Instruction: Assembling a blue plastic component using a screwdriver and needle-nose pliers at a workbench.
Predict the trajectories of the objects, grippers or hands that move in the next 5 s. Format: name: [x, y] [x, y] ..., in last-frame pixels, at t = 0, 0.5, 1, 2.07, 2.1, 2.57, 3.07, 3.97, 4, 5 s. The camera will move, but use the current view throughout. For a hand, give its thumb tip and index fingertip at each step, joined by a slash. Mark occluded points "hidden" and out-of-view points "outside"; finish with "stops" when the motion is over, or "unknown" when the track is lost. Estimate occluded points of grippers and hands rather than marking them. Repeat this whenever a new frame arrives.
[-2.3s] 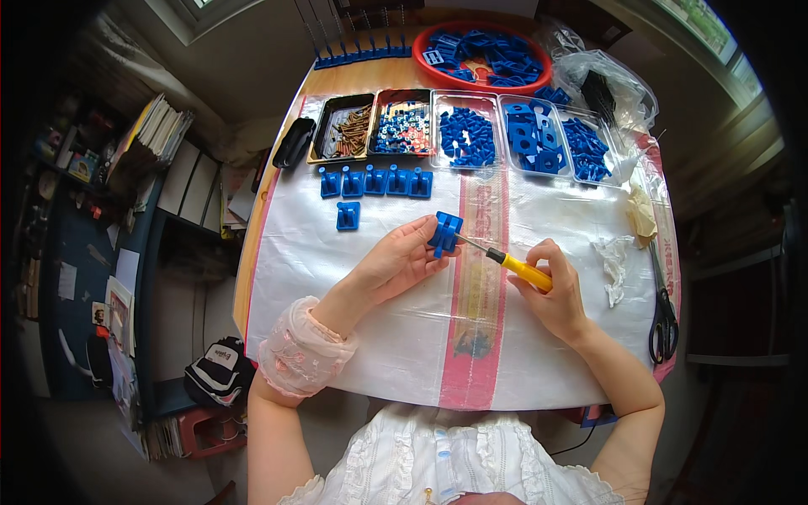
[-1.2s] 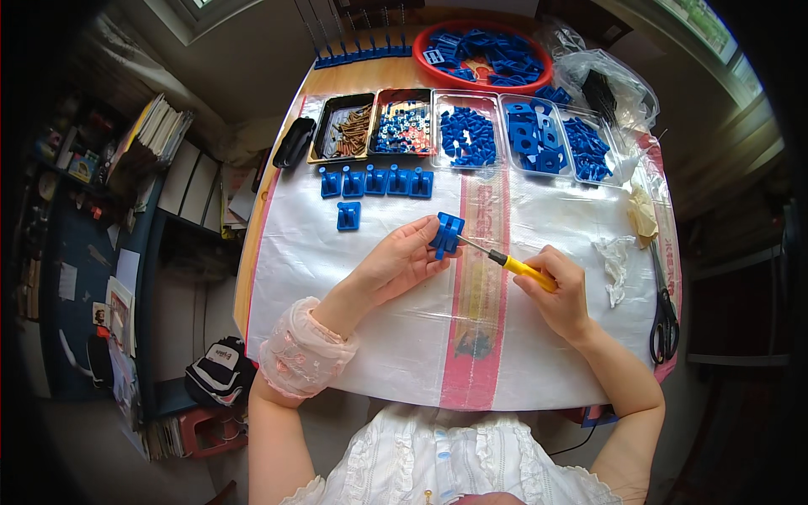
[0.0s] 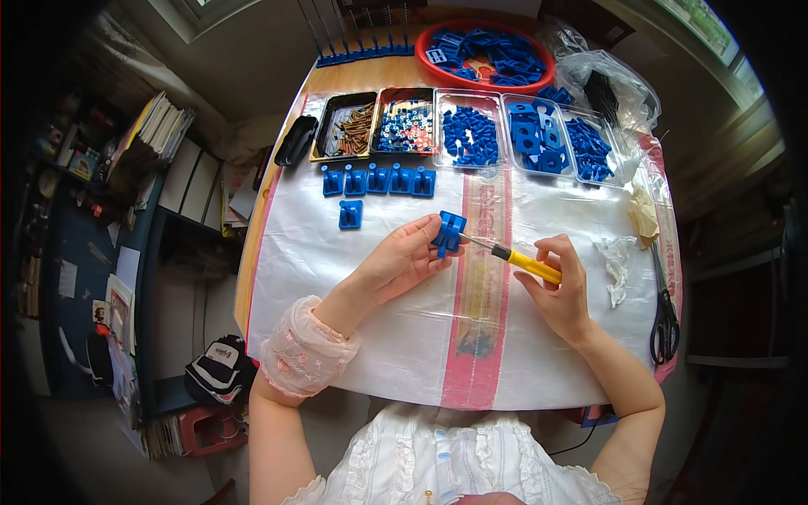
yellow-handled screwdriver: [510, 255] [507, 255] [503, 260] [507, 260] [505, 260] [506, 276] [509, 277] [511, 328] [509, 329] [523, 329]
blue plastic base with lever: [449, 232] [446, 230] [445, 230] [446, 241] [445, 241] [449, 250] [450, 252] [478, 284] [480, 287] [483, 297]
left hand: [435, 216]/[454, 226] [432, 212]/[452, 223] [431, 213]/[452, 223] [438, 217]/[463, 224] [438, 217]/[464, 225] [440, 229]/[467, 238] [444, 233]/[466, 240] [476, 266]/[492, 263] [479, 270]/[495, 265] [487, 321]/[503, 289]
right hand: [520, 273]/[536, 247] [524, 273]/[531, 258] [515, 280]/[527, 254] [517, 278]/[524, 261] [517, 278]/[524, 260] [508, 291]/[513, 271] [511, 291]/[513, 275] [502, 321]/[495, 281] [502, 320]/[494, 281] [499, 318]/[496, 294]

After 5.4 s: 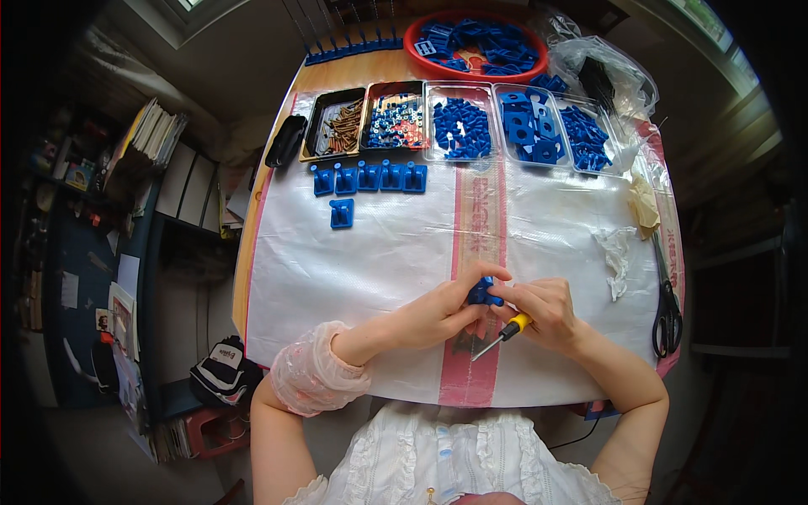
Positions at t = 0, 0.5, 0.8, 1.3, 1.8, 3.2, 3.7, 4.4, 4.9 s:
yellow-handled screwdriver: [514, 327] [511, 328] [516, 309] [521, 282] [516, 258] [510, 270] stops
blue plastic base with lever: [484, 292] [485, 293] [464, 267] [452, 245] [454, 247] [450, 245] [316, 184] [315, 212] [319, 216]
left hand: [482, 305]/[504, 278] [480, 304]/[504, 293] [472, 270]/[485, 255] [439, 228]/[457, 230] [442, 231]/[462, 237] [454, 247]/[469, 243] [336, 178]/[343, 167] [314, 212]/[313, 206] [319, 212]/[314, 205]
right hand: [494, 315]/[495, 292] [493, 307]/[499, 294] [500, 293]/[507, 263] [511, 285]/[514, 249] [515, 273]/[521, 247] [510, 282]/[515, 272] stops

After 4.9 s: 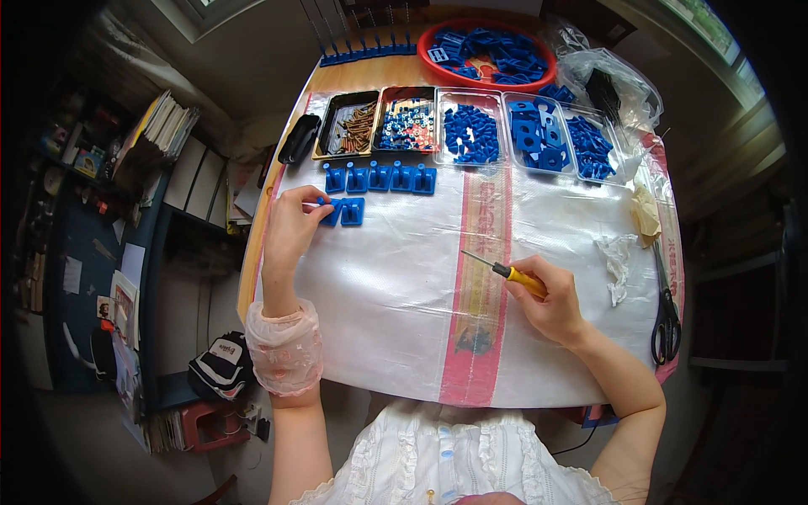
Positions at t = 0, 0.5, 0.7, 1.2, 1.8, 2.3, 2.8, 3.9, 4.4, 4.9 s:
blue plastic base with lever: [424, 179] [424, 179] [424, 179] [424, 179] [424, 179] [424, 179] [424, 179] [459, 235] stops
left hand: [329, 208]/[325, 201] [297, 190]/[301, 182] [160, 413]/[248, 423] [139, 485]/outside [129, 446]/outside outside [401, 213]/[404, 190] [455, 216]/[462, 220] [463, 244]/[475, 226] [461, 245]/[470, 227]

